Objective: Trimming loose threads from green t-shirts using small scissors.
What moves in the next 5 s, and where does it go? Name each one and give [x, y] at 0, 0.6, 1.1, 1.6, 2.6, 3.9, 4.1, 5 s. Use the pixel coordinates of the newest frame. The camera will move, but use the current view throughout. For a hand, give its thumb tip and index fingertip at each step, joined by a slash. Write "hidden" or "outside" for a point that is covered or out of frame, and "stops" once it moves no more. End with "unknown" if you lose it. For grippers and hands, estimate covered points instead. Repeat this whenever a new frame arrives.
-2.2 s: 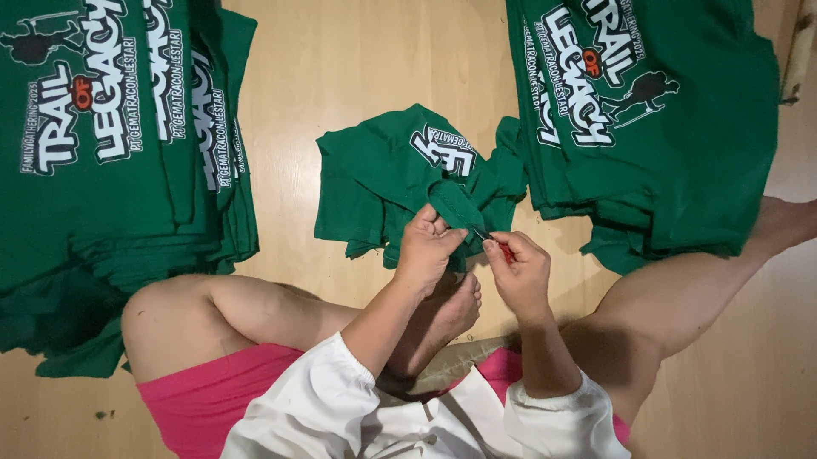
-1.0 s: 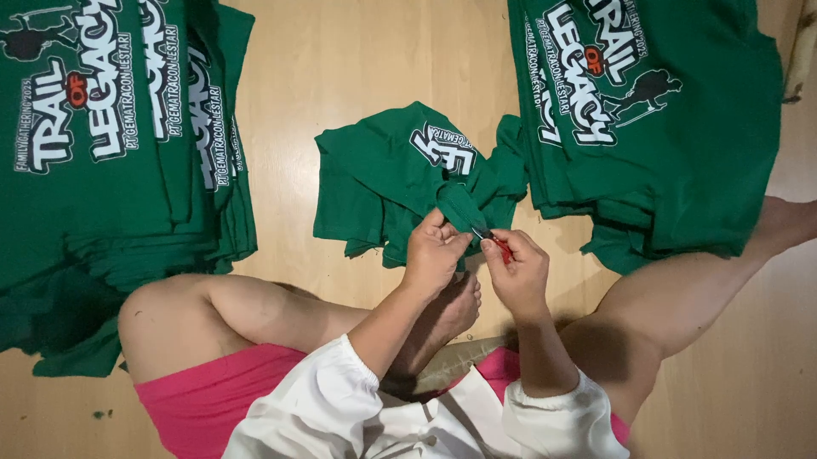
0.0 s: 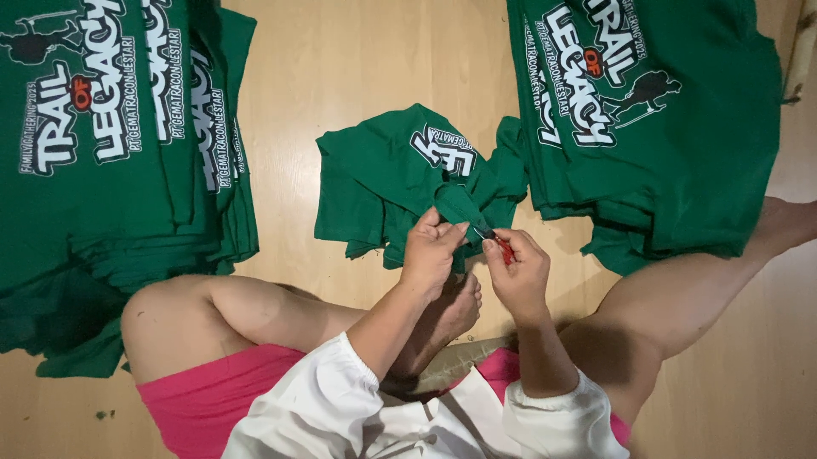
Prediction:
left hand: [470, 224]/[461, 205] [463, 233]/[457, 215] [463, 225]/[457, 221] [466, 229]/[461, 221] [467, 231]/[464, 220] [467, 229]/[471, 218] [468, 228]/[472, 220] [468, 226]/[467, 215]

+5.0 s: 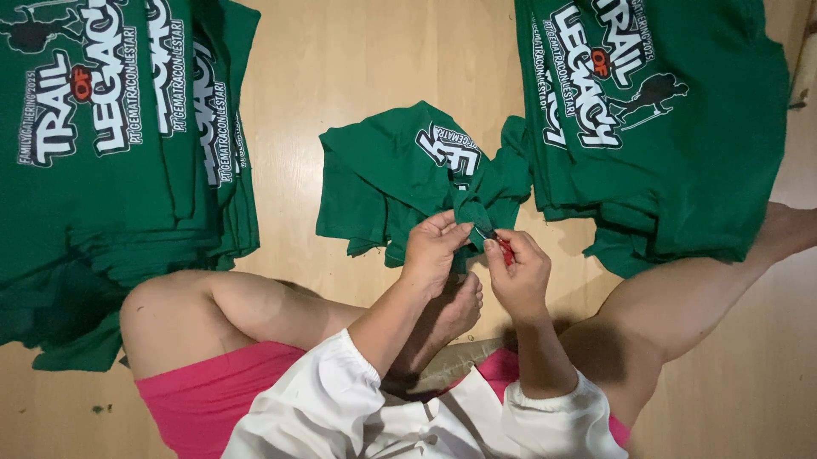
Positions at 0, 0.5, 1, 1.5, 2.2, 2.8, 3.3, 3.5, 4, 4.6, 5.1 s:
small red-handled thread scissors: [499, 244] [504, 244] [497, 250] [511, 247] [513, 240] [530, 223] [522, 231] [519, 237] [519, 244] [512, 256] [524, 244]
left hand: [471, 225]/[469, 214] [470, 226]/[470, 214] [471, 216]/[469, 223] [448, 210]/[450, 229] [463, 231]/[461, 224] [457, 233]/[461, 245] [494, 220]/[483, 233] [500, 242]/[481, 256] [477, 219]/[477, 232] [466, 217]/[466, 218] [470, 230]/[463, 213]
right hand: [492, 240]/[494, 236] [497, 236]/[495, 236] [472, 259]/[483, 256] [485, 242]/[488, 252] [492, 234]/[494, 213] [512, 220]/[511, 219] [502, 228]/[500, 226] [504, 230]/[499, 227] [486, 248]/[507, 232] [495, 255]/[504, 249] [517, 234]/[510, 231]

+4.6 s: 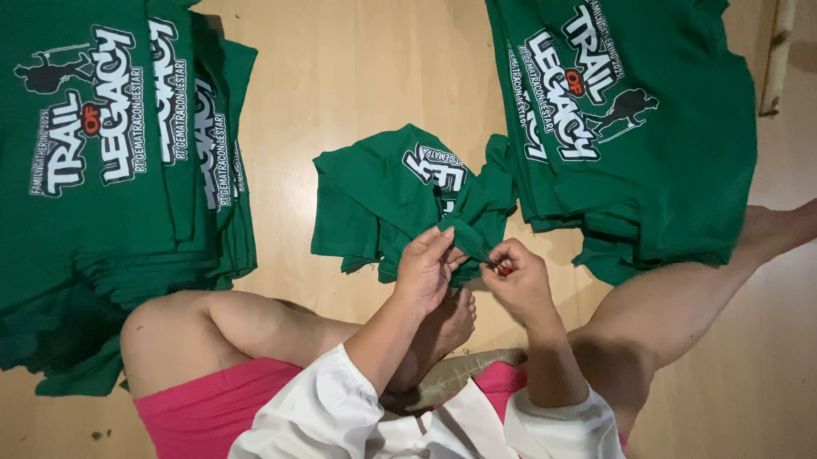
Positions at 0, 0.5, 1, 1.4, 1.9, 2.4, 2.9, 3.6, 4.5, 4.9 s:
left hand: [454, 230]/[454, 232] [461, 244]/[453, 227] [465, 249]/[453, 226] [465, 248]/[455, 223] [463, 247]/[454, 225] [463, 244]/[449, 221] [464, 248]/[445, 218] stops
right hand: [484, 267]/[492, 260] [503, 245]/[497, 242] [484, 252]/[489, 250] [482, 252]/[486, 250] stops

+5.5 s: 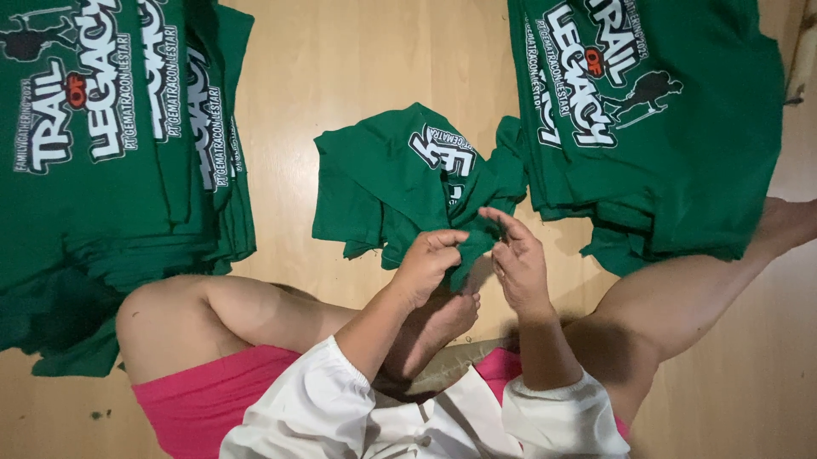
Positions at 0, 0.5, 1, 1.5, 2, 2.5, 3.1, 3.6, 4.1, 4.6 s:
green printed t-shirt: [420, 185] [419, 190] [410, 190] [404, 194] [402, 195] [400, 196] [404, 190] [422, 186] stops
small red-handled thread scissors: [503, 240] [487, 247] [447, 253] [457, 255] [456, 254] [439, 245] [455, 273] [461, 280] [465, 262] [466, 265]
left hand: [462, 259]/[476, 233] [443, 249]/[455, 243] [411, 248]/[424, 243] [392, 253]/[406, 253] [394, 254]/[402, 262] [417, 253]/[400, 275] [416, 226]/[413, 248] [442, 251]/[431, 221] [444, 253]/[423, 217] [447, 255]/[428, 215]
right hand: [492, 238]/[490, 212] [466, 245]/[456, 236] [432, 259]/[431, 266] [435, 257]/[439, 265] [439, 255]/[444, 266] [417, 250]/[425, 252] [441, 270]/[448, 262] [448, 277]/[455, 269] [453, 261]/[461, 249] [454, 261]/[460, 254]

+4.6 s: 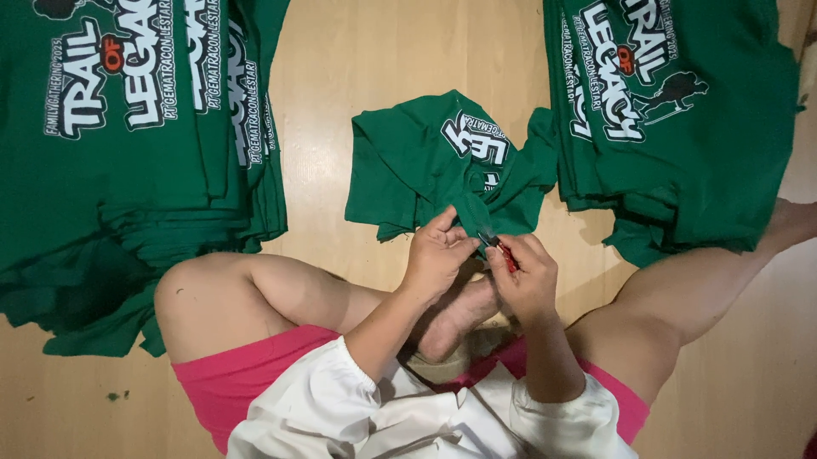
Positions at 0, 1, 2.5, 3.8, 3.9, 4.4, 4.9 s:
small red-handled thread scissors: [502, 251] [503, 249] [521, 248] [498, 253] stops
left hand: [476, 243]/[456, 203] [474, 240]/[454, 200] [482, 247]/[479, 231] [477, 238]/[470, 222] stops
right hand: [491, 246]/[495, 240] [489, 244]/[495, 238] [505, 239]/[503, 254] [484, 251]/[498, 243] [486, 253]/[500, 244] [489, 249]/[498, 246] [492, 246]/[496, 246]

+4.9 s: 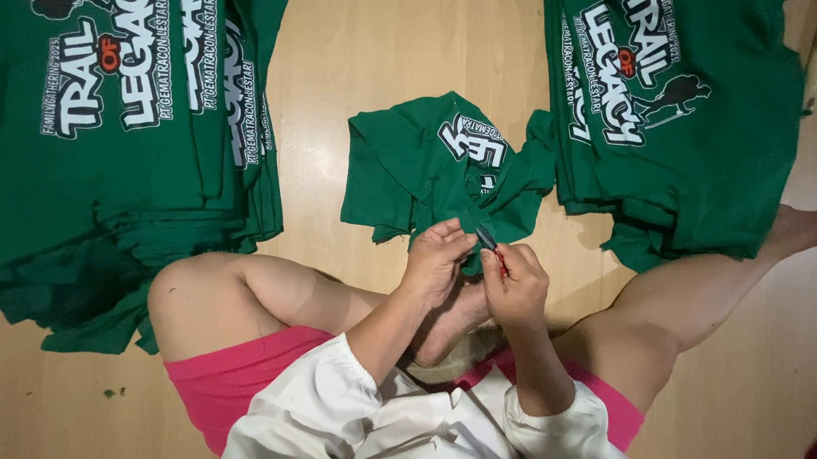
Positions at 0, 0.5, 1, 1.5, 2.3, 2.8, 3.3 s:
small red-handled thread scissors: [494, 251] [493, 248] [524, 245] [508, 251] [510, 263] [516, 258] [500, 268]
left hand: [475, 237]/[464, 226] [478, 237]/[470, 224] [477, 250]/[479, 226] [444, 256]/[467, 236] [436, 245]/[458, 240] [461, 250]/[458, 266] [431, 214]/[433, 219]
right hand: [488, 250]/[492, 250] [488, 249]/[491, 250] [511, 242]/[507, 227] [487, 257]/[488, 260] [489, 260]/[489, 265] [495, 256]/[494, 264] [477, 273]/[485, 274]

